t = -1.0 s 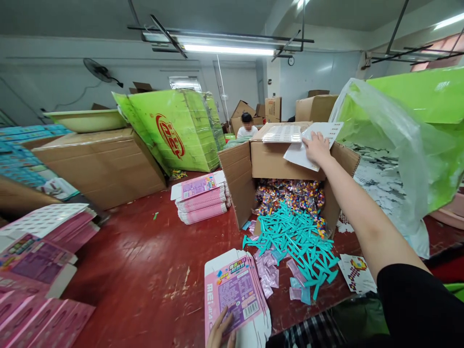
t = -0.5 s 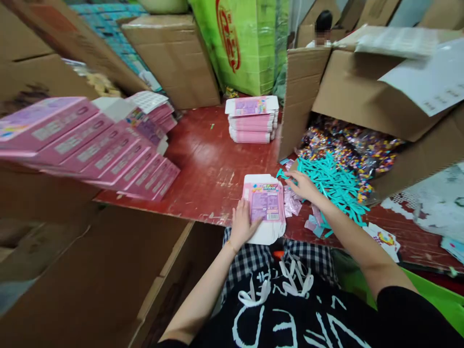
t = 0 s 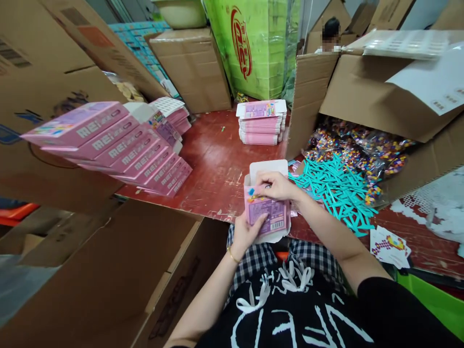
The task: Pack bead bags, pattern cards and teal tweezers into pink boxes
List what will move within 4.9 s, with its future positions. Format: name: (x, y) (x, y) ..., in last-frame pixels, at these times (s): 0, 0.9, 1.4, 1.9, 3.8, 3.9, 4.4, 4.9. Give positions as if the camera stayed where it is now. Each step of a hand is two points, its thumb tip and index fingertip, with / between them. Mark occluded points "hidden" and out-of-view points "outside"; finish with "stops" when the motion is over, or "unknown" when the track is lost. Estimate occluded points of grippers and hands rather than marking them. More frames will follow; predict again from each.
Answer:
pink printed box: (265, 209) (301, 281) (297, 285) (322, 286) (262, 209) stops
clear bag of colored beads: hidden hidden hidden hidden hidden hidden (324, 141) (352, 154)
white pattern card: (392, 246) (392, 246) (392, 246) (392, 246) (388, 241) (385, 240) (425, 238) (371, 225)
left hand: (267, 216)/(259, 208) (291, 238)/(283, 230) (290, 253)/(282, 244) (302, 283)/(298, 258) (265, 199)/(249, 186) (268, 194)/(255, 180) (329, 147)/(315, 139) (356, 147)/(346, 156)
right hand: (252, 191)/(257, 189) (307, 241)/(308, 235) (304, 269)/(299, 240) (343, 295)/(337, 289) (382, 226)/(389, 221) (386, 239)/(393, 230) (431, 238)/(427, 238) (380, 218)/(378, 221)

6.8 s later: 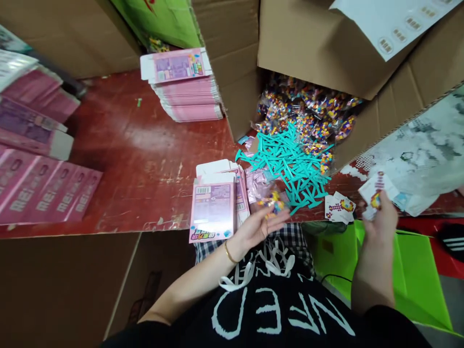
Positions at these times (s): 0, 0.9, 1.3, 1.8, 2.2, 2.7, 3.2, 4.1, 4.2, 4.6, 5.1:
pink printed box: (212, 209) (212, 209) (212, 209) (212, 209) (214, 211) (214, 221) (227, 242) (237, 250) (238, 252) (238, 251) (241, 248)
clear bag of colored beads: (273, 202) (246, 219) (243, 218) (236, 219) (224, 168) (216, 191) hidden hidden hidden hidden hidden
white pattern card: (377, 192) (242, 200) (240, 199) (233, 197) (219, 160) (212, 182) (219, 204) hidden hidden hidden hidden
teal plastic tweezers: hidden (279, 161) (284, 141) (235, 194) (222, 159) (216, 180) (233, 182) hidden hidden hidden hidden
left hand: (273, 202)/(278, 201) (248, 204)/(251, 197) (243, 203)/(246, 196) (238, 204)/(239, 192) (217, 209)/(187, 194) (215, 214)/(205, 202) (223, 231)/(219, 219) (237, 234)/(226, 224) (236, 234)/(226, 223) (227, 225)/(222, 222) (228, 219)/(226, 216)
right hand: (377, 188)/(374, 188) (274, 165)/(273, 158) (275, 145)/(272, 139) (231, 193)/(232, 175) (218, 157)/(225, 152) (215, 180)/(212, 167) (236, 182)/(234, 166) (231, 227)/(234, 227) (235, 220)/(237, 221) (250, 218)/(250, 216) (246, 212)/(248, 210)

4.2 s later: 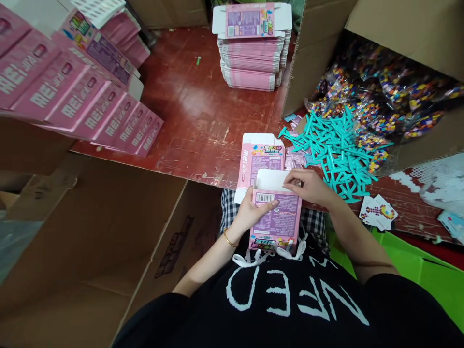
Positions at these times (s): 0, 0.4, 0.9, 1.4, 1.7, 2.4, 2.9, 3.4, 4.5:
pink printed box: (276, 217) (275, 217) (279, 215) (282, 217) (276, 204) (190, 151) stops
pink printed box: (261, 159) (261, 159) (261, 159) (261, 159) (261, 159) (258, 169) (258, 168) (280, 201) (283, 212)
left hand: (277, 201)/(265, 190) (270, 191)/(263, 188) (272, 186)/(267, 184) (281, 188)/(277, 188) (277, 210)/(262, 182) (231, 169)/(220, 153) (262, 183)/(232, 158) (272, 194)/(270, 185) (285, 190)/(274, 183)
right hand: (281, 188)/(280, 190) (292, 190)/(289, 190) (289, 184)/(288, 184) (298, 187)/(293, 187) (292, 190)/(290, 181) (259, 154)/(262, 146) (247, 150)/(258, 149) (295, 172)/(300, 155) (296, 199)/(294, 185)

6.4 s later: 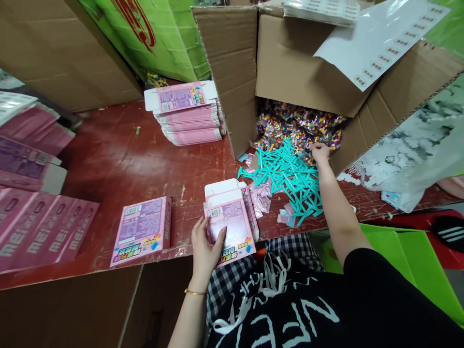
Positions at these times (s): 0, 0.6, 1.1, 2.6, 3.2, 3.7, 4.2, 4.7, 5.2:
pink printed box: (229, 228) (227, 228) (227, 228) (227, 228) (227, 228) (227, 228) (227, 228) (230, 232) (234, 242)
clear bag of colored beads: (319, 148) (255, 209) (256, 229) (265, 216) (260, 231) (255, 247) (257, 244) (240, 200) (217, 217)
white pattern card: hidden (347, 210) (341, 208) (369, 155) (273, 225) (245, 231) (247, 230) (226, 199) (201, 215)
teal plastic tweezers: hidden hidden hidden hidden hidden (276, 188) (258, 221) (242, 189) (225, 201)
left hand: (224, 228)/(209, 216) (251, 214)/(254, 207) (255, 218)/(250, 210) (272, 214)/(262, 205) (276, 243)/(265, 219) (253, 231)/(252, 218) (254, 229)/(251, 215) (242, 232)/(209, 214) (235, 235)/(206, 220)
right hand: (310, 144)/(311, 147) (267, 204)/(260, 187) (342, 207)/(349, 202) (375, 155)/(384, 149) (265, 225)/(270, 214) (277, 192)/(273, 189) (262, 210)/(255, 201) (234, 193)/(239, 182) (221, 213)/(212, 194)

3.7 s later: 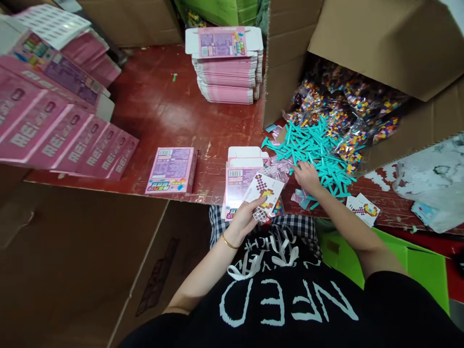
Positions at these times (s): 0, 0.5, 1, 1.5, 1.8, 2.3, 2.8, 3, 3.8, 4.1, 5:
pink printed box: (241, 191) (241, 191) (244, 194) (246, 204) (255, 221) (263, 229) (266, 230) (264, 230) (160, 168) stops
pink printed box: (245, 158) (245, 158) (245, 158) (245, 158) (245, 158) (245, 158) (245, 158) (245, 158) (248, 184) (250, 184) (269, 220)
clear bag of colored beads: (265, 213) (269, 211) (260, 166) (236, 176) hidden hidden hidden hidden hidden hidden hidden
white pattern card: (264, 193) (267, 193) (252, 158) (226, 165) hidden hidden hidden hidden hidden hidden hidden
teal plastic tweezers: (296, 167) (275, 189) (264, 156) (246, 163) (252, 189) hidden hidden hidden hidden hidden hidden
left hand: (268, 198)/(268, 187) (270, 196)/(268, 184) (256, 197)/(229, 172) (249, 197)/(225, 177) (254, 208)/(243, 198) (255, 209)/(246, 205) (251, 199)/(250, 202) (259, 203)/(250, 198) (151, 162)/(127, 154) (243, 195)/(227, 178) (262, 197)/(256, 194)
right hand: (295, 171)/(292, 167) (283, 180)/(276, 171) (257, 157)/(263, 149) (240, 173)/(235, 154) (255, 190)/(249, 185) (271, 205)/(273, 204) (272, 198)/(270, 196) (273, 204)/(270, 203) (244, 173)/(246, 161) (242, 174)/(247, 164) (279, 198)/(282, 195)

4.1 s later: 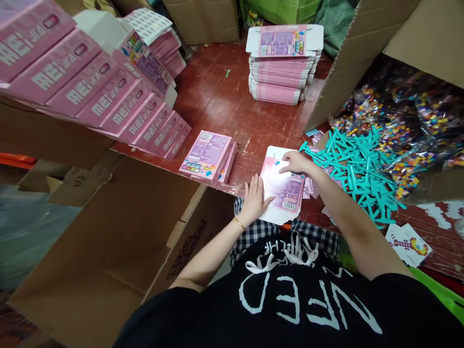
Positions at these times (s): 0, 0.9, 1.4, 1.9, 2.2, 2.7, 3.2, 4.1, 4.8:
pink printed box: (283, 186) (303, 229) (303, 235) (303, 234) (300, 235) (298, 206) (321, 257) (292, 218) (274, 193)
left hand: (275, 196)/(262, 175) (299, 203)/(291, 198) (303, 201)/(297, 199) (309, 212)/(298, 203) (306, 213)/(296, 203) (280, 197)/(265, 180) (315, 269)/(306, 233) (305, 208)/(293, 195) (323, 199)/(319, 192)
right hand: (277, 174)/(283, 165) (316, 208)/(318, 205) (316, 204)/(315, 204) (316, 217)/(314, 203) (322, 223)/(322, 212) (339, 233)/(334, 219) (326, 200)/(310, 200) (330, 182)/(326, 177) (338, 195)/(349, 180)

